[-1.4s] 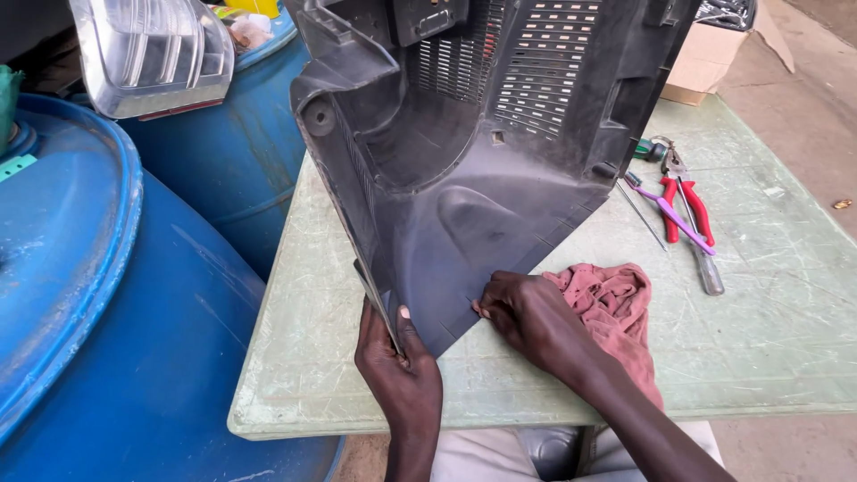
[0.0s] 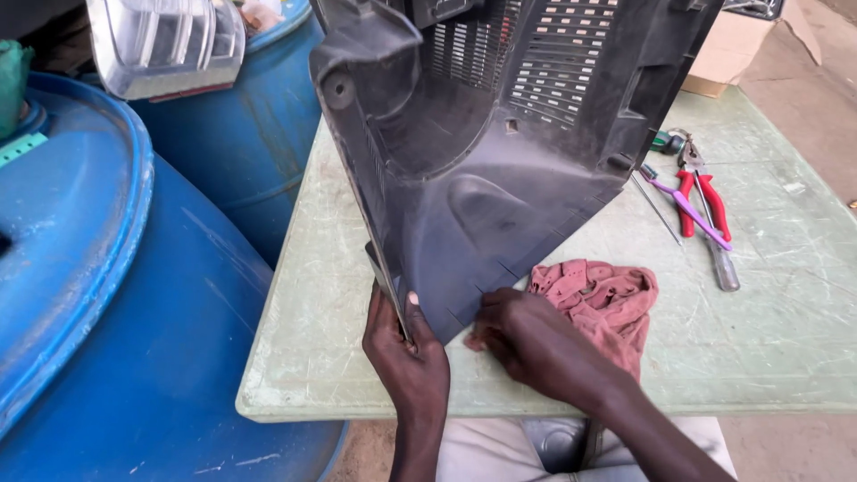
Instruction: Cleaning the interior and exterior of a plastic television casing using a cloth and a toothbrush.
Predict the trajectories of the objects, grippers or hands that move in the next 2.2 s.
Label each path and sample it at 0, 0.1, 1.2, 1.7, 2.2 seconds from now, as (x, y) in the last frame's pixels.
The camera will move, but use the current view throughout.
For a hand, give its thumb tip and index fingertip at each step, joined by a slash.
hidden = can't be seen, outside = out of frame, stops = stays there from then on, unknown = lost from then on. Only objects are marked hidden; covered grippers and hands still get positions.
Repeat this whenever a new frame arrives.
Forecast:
dusty pink cloth: (603, 311) (612, 307) (601, 313) (617, 322) (610, 321)
left hand: (409, 299)/(406, 281) (410, 299)/(405, 275) (405, 298)/(397, 272) (366, 286)/(375, 289) (351, 294)/(324, 256)
right hand: (481, 326)/(485, 328) (488, 314)/(486, 311) (482, 331)/(506, 337) (639, 264)/(635, 265) (575, 233)/(574, 233)

